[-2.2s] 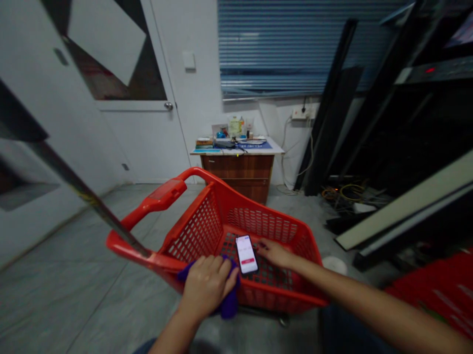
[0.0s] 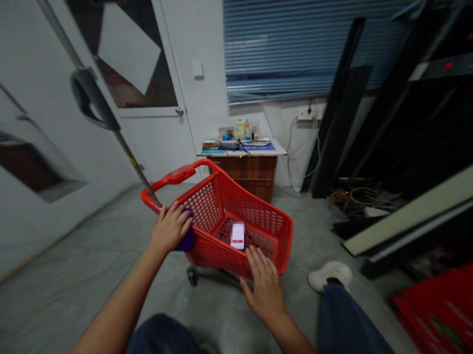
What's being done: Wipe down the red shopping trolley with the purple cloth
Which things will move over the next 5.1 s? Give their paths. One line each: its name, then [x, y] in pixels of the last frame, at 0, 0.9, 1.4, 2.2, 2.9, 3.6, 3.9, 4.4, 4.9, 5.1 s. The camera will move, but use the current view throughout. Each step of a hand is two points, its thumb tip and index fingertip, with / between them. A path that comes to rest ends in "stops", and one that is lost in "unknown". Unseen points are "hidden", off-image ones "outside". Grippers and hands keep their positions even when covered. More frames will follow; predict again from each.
red shopping trolley: [225, 226] [225, 226] [220, 226] [214, 218] [214, 220] [213, 222] [216, 221] [220, 220] [221, 217] [224, 217]
purple cloth: [183, 234] [181, 236] [189, 239] [192, 244] [198, 258] [211, 287] [196, 285] [203, 278] [207, 272] [203, 274]
left hand: [193, 222]/[194, 215] [192, 222]/[191, 215] [200, 228]/[200, 221] [200, 230]/[202, 224] [206, 240]/[208, 235] [215, 274]/[220, 268] [199, 272]/[207, 268] [220, 279]/[221, 266] [226, 271]/[227, 258] [213, 268]/[214, 256]
right hand: [245, 275]/[249, 250] [242, 278]/[249, 252] [254, 301]/[254, 269] [246, 267]/[242, 248] [251, 268]/[246, 249] [252, 260]/[245, 247] [241, 270]/[238, 253] [231, 284]/[233, 258] [238, 282]/[238, 256] [243, 279]/[243, 253]

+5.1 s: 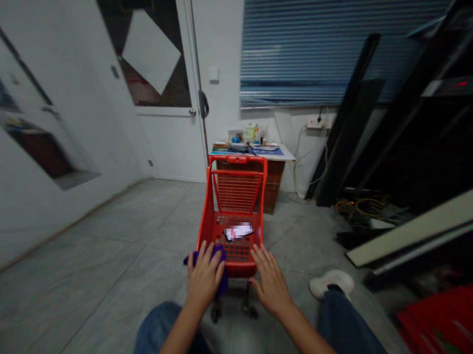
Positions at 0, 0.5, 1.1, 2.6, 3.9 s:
red shopping trolley: [234, 214] [237, 215] [237, 215] [241, 214] [249, 218]
purple cloth: [212, 267] [228, 269] [228, 266] [231, 265] [231, 273]
left hand: [222, 262]/[223, 251] [246, 264]/[246, 252] [245, 262]/[245, 250] [240, 259]/[241, 249] [235, 256]/[239, 249]
right hand: [250, 275]/[252, 250] [251, 275]/[255, 248] [250, 275]/[255, 249] [258, 271]/[259, 247] [261, 243]/[262, 226]

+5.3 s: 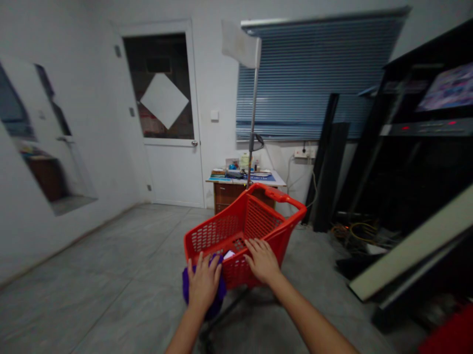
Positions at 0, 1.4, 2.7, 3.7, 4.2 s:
purple cloth: [205, 287] [212, 282] [218, 277] [224, 264] [211, 271]
left hand: [217, 265]/[218, 256] [222, 259]/[221, 252] [225, 257]/[225, 251] [232, 252]/[232, 246] [215, 249]/[215, 245]
right hand: [246, 253]/[247, 240] [251, 259]/[252, 242] [248, 261]/[251, 244] [252, 257]/[258, 239] [271, 251]/[278, 235]

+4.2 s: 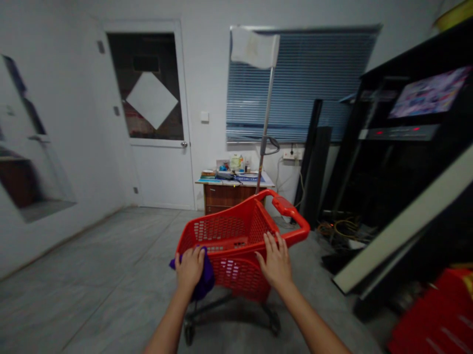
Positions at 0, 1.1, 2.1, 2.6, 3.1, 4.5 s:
red shopping trolley: [236, 248] [240, 249] [235, 239] [235, 239] [236, 239] [247, 237]
purple cloth: [198, 274] [217, 265] [246, 267] [226, 263] [217, 258] [226, 264]
left hand: [202, 252]/[203, 248] [221, 246]/[223, 240] [248, 249]/[253, 240] [229, 244]/[234, 239] [218, 237]/[224, 232] [227, 244]/[234, 236]
right hand: [257, 251]/[265, 235] [258, 262]/[268, 239] [265, 263]/[280, 240] [257, 266]/[274, 243] [254, 268]/[264, 241] [261, 247]/[275, 228]

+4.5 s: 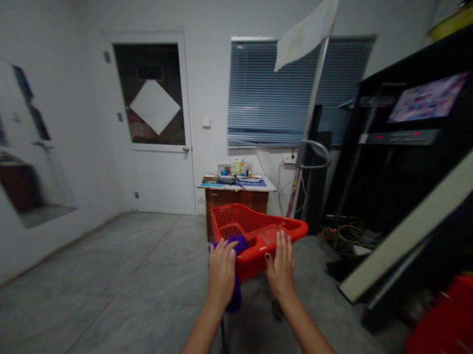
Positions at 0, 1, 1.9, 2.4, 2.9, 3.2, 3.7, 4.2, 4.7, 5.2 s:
red shopping trolley: [251, 241] [244, 242] [252, 235] [255, 236] [253, 230] [251, 236] [250, 238] [249, 236] [247, 239] [250, 242]
purple cloth: [231, 269] [215, 255] [236, 238] [245, 235] [240, 237] [226, 237] [226, 237] [221, 244] [219, 253] [222, 244]
left hand: [231, 248]/[238, 240] [225, 230]/[223, 222] [243, 227]/[242, 217] [253, 233]/[254, 222] [246, 234]/[249, 225] [231, 228]/[233, 218] [227, 230]/[230, 219] [223, 229]/[226, 220] [221, 234]/[224, 223] [231, 254]/[234, 237]
right hand: [266, 251]/[280, 232] [262, 250]/[267, 228] [261, 242]/[266, 225] [263, 247]/[272, 227] [244, 260]/[257, 234] [255, 256]/[269, 235] [260, 250]/[267, 232] [251, 249]/[256, 232] [242, 257]/[249, 235] [241, 259]/[242, 239]

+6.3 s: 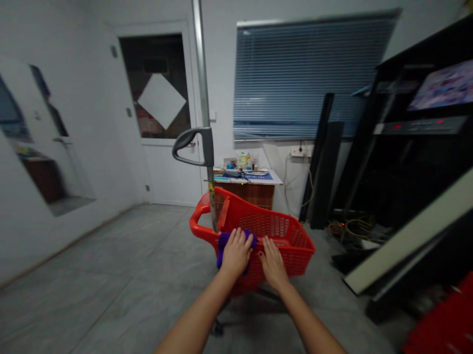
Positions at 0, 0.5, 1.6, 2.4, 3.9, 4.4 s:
red shopping trolley: [253, 238] [248, 238] [245, 236] [240, 233] [237, 231] [237, 230]
purple cloth: [234, 248] [232, 250] [228, 248] [249, 259] [228, 248] [227, 256]
left hand: [250, 245]/[249, 233] [248, 247]/[246, 234] [244, 245]/[244, 236] [258, 255]/[260, 245] [241, 250]/[243, 245] [236, 246]/[238, 241]
right hand: [260, 251]/[262, 238] [264, 259]/[267, 242] [265, 268]/[273, 248] [263, 271]/[267, 251] [262, 284]/[267, 261] [257, 283]/[261, 260]

